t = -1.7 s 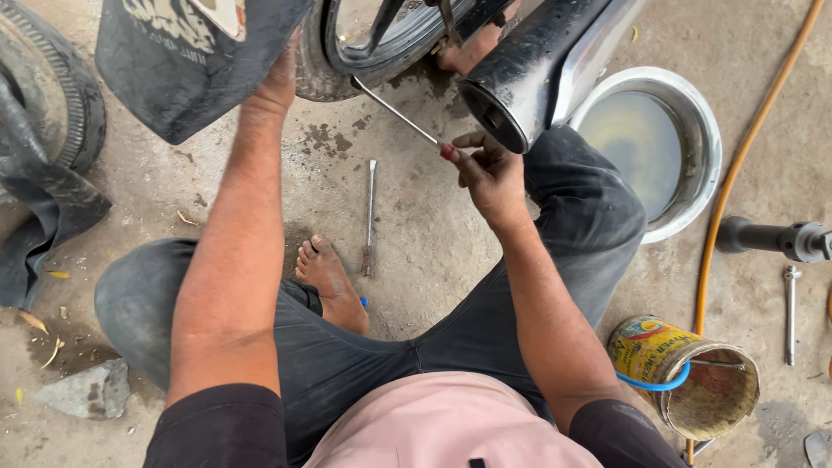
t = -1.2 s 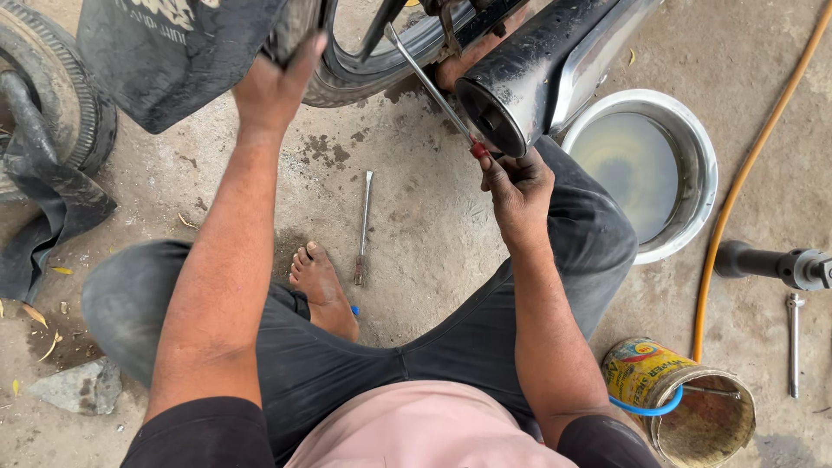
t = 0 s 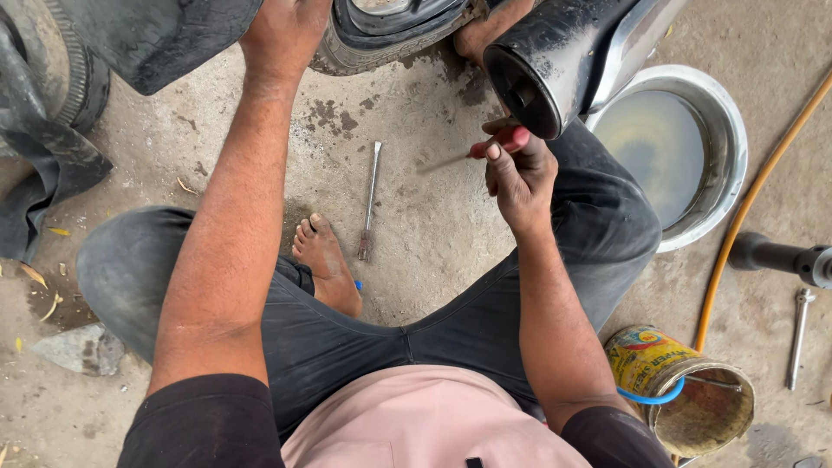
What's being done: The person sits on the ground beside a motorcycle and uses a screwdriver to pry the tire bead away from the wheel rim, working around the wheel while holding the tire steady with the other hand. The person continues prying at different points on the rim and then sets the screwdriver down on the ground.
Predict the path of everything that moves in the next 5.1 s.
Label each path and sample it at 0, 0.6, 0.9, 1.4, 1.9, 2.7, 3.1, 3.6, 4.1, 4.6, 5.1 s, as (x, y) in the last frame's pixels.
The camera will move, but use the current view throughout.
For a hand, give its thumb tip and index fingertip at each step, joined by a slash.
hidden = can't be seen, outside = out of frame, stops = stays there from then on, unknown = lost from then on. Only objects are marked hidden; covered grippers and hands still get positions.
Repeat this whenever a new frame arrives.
red-handled screwdriver: (471, 153) (449, 142) (433, 59) (416, 49) (397, 43) (376, 28) (376, 28) (418, 60) (440, 105) (353, 165) (328, 153)
motorcycle wheel with black tire: (377, 29) (383, 13) (375, 10) (346, 21) outside outside outside (374, 35) (407, 17) (402, 15) (398, 22)
left hand: outside outside outside outside outside outside outside outside outside outside (349, 21)/outside
right hand: (493, 146)/(490, 142) (553, 105)/(553, 96) (556, 88)/(549, 69) (508, 34)/(492, 24) (472, 14)/(454, 11) (456, 3)/(438, 13) (465, 12)/(446, 29) (524, 11)/(509, 41) (462, 132)/(484, 152) (340, 196)/(347, 227) (284, 181)/(299, 209)

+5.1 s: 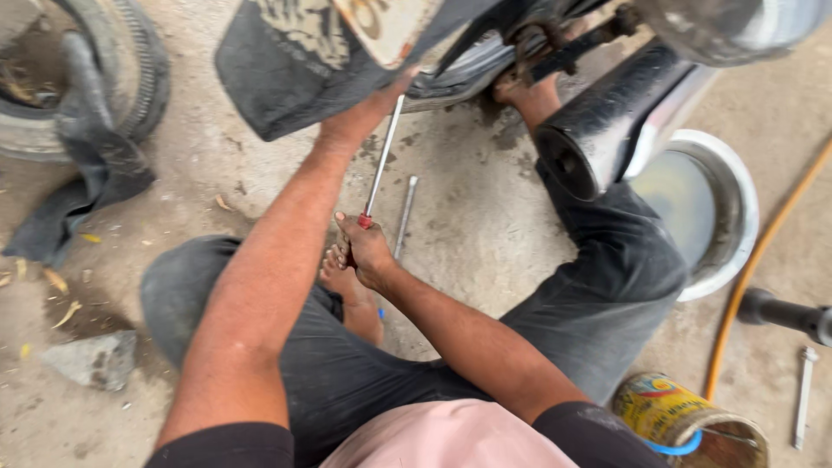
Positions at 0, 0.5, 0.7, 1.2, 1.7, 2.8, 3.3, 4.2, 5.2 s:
red-handled screwdriver: (377, 182) (400, 127) (419, 144) (467, 175) (577, 127) (437, 125) (439, 97) (426, 78) (489, 104)
motorcycle wheel with black tire: (462, 72) (452, 61) (463, 67) (466, 55) (466, 47) (424, 51) (421, 34) (438, 19) (471, 61)
left hand: (418, 66)/(404, 33) (434, 6)/(427, 2) (439, 25)/outside (426, 54)/(395, 7) (424, 32)/outside (396, 45)/outside (385, 35)/outside (433, 10)/outside outside
right hand: (332, 205)/(344, 233) (343, 142)/(362, 162) (397, 184)/(414, 197) (483, 252)/(487, 224) (594, 210)/(583, 201) (548, 111)/(520, 90) (522, 84)/(493, 77) (494, 52)/(473, 72) (587, 103)/(578, 92)

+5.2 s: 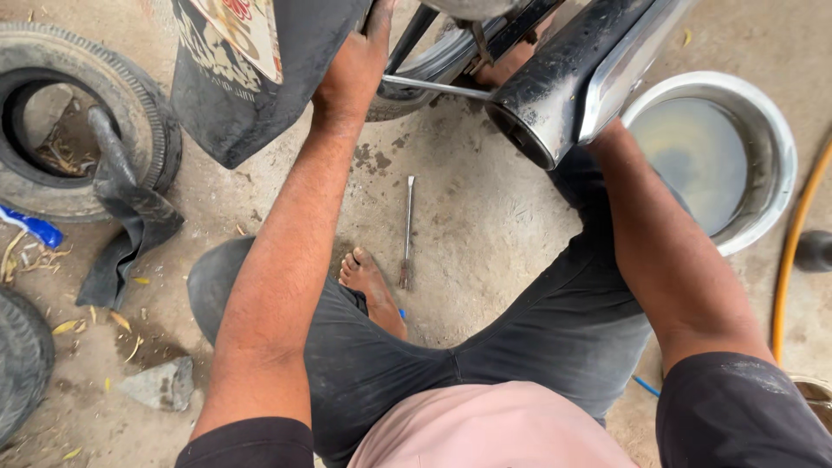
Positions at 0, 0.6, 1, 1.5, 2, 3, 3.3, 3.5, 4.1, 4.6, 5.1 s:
red-handled screwdriver: (465, 92) (459, 153) (405, 182) (375, 186) (349, 177) (396, 164) (386, 174) (402, 160) (400, 171) (462, 157) (465, 203)
motorcycle wheel with black tire: (422, 58) (430, 52) (418, 71) (410, 68) (411, 68) (431, 51) (426, 50) (421, 59) (418, 61) (417, 57) (405, 65)
left hand: outside/(356, 6) outside (382, 11)/(374, 29) (359, 31)/(352, 25) (355, 29)/(347, 18) (370, 12)/outside (364, 27)/(353, 15) (365, 31)/(352, 24) (369, 36)/(358, 25) (364, 40)/(350, 18) (359, 56)/(339, 38)
right hand: (563, 70)/(553, 60) (481, 184)/(497, 204) (416, 232)/(414, 255) (369, 231)/(369, 256) (323, 216)/(317, 237) (388, 214)/(405, 222) (380, 254)/(396, 263) (404, 217)/(416, 224) (386, 236)/(394, 241) (476, 236)/(491, 195) (487, 228)/(490, 217)

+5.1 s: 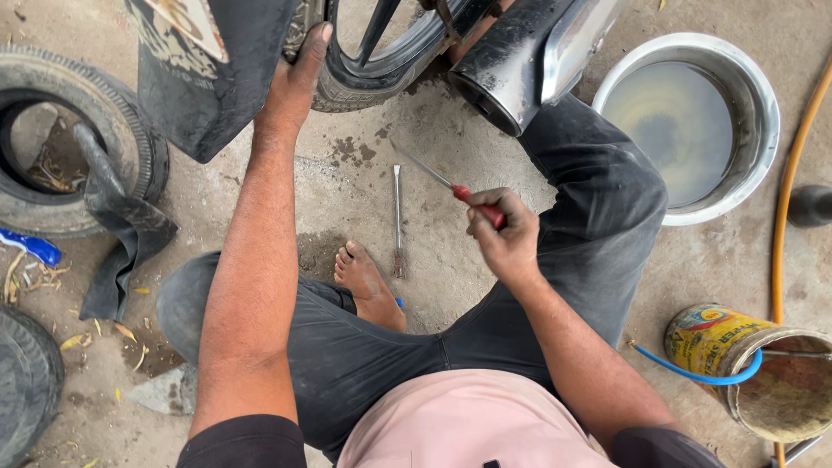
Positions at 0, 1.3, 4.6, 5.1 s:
red-handled screwdriver: (445, 182) (434, 66) (394, 234) (583, 224)
motorcycle wheel with black tire: (377, 52) (358, 50) (348, 98) (352, 86)
left hand: (325, 43)/(307, 28) (403, 129)/(399, 127) (334, 88)/(296, 67) (293, 101)/(256, 65)
right hand: (469, 205)/(470, 194) (507, 13)/(492, 9) (403, 235)/(385, 233) (582, 292)/(588, 287)

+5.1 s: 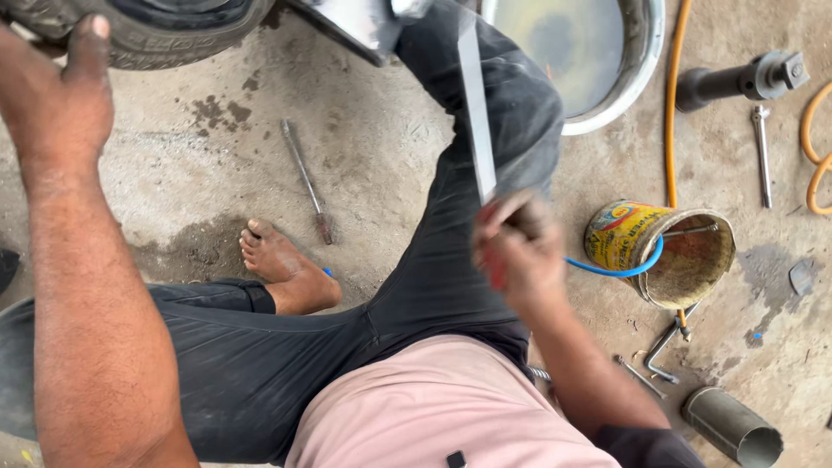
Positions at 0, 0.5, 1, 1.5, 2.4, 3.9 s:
red-handled screwdriver: (482, 156) (527, 81) (568, 10) (341, 72) outside outside
motorcycle wheel with black tire: (162, 26) (136, 4) (180, 11) outside stops
left hand: (93, 59)/(11, 13) (107, 72)/(5, 12) (130, 45)/outside (303, 102)/(278, 45) outside outside
right hand: (493, 229)/(499, 223) (548, 115)/(540, 109) (644, 41)/(648, 31) outside outside outside

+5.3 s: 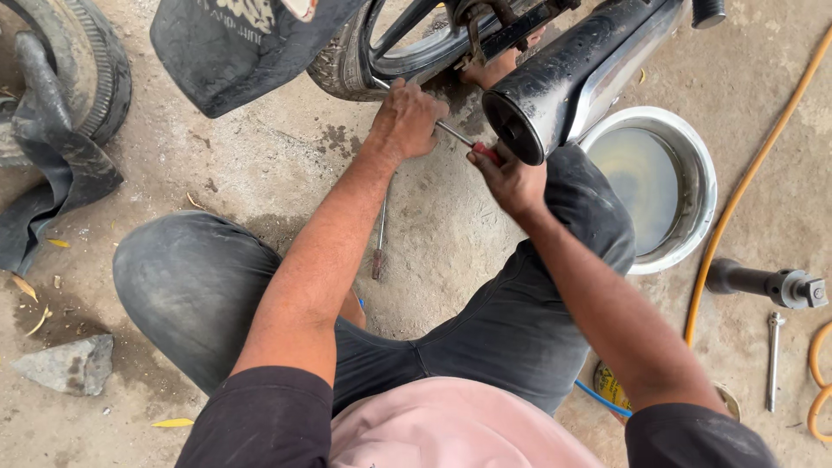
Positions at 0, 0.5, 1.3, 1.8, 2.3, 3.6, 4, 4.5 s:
red-handled screwdriver: (449, 131) (397, 163) (357, 165) (340, 160) (338, 105) (476, 134) (438, 95) (503, 89)
motorcycle wheel with black tire: (397, 45) (397, 45) (392, 59) (402, 59) (423, 53) (410, 14) (404, 22) (396, 44)
left hand: (433, 132)/(439, 121) (381, 180)/(394, 169) (356, 71)/(323, 39) (356, 67)/(326, 27) (352, 55)/(316, 5) outside outside (362, 8)/outside
right hand: (469, 158)/(488, 160) (403, 201)/(414, 223) (339, 212)/(343, 229) (304, 205)/(315, 217) (289, 138)/(296, 151) (503, 238)/(485, 229) (445, 186)/(436, 179) (492, 150)/(472, 149)

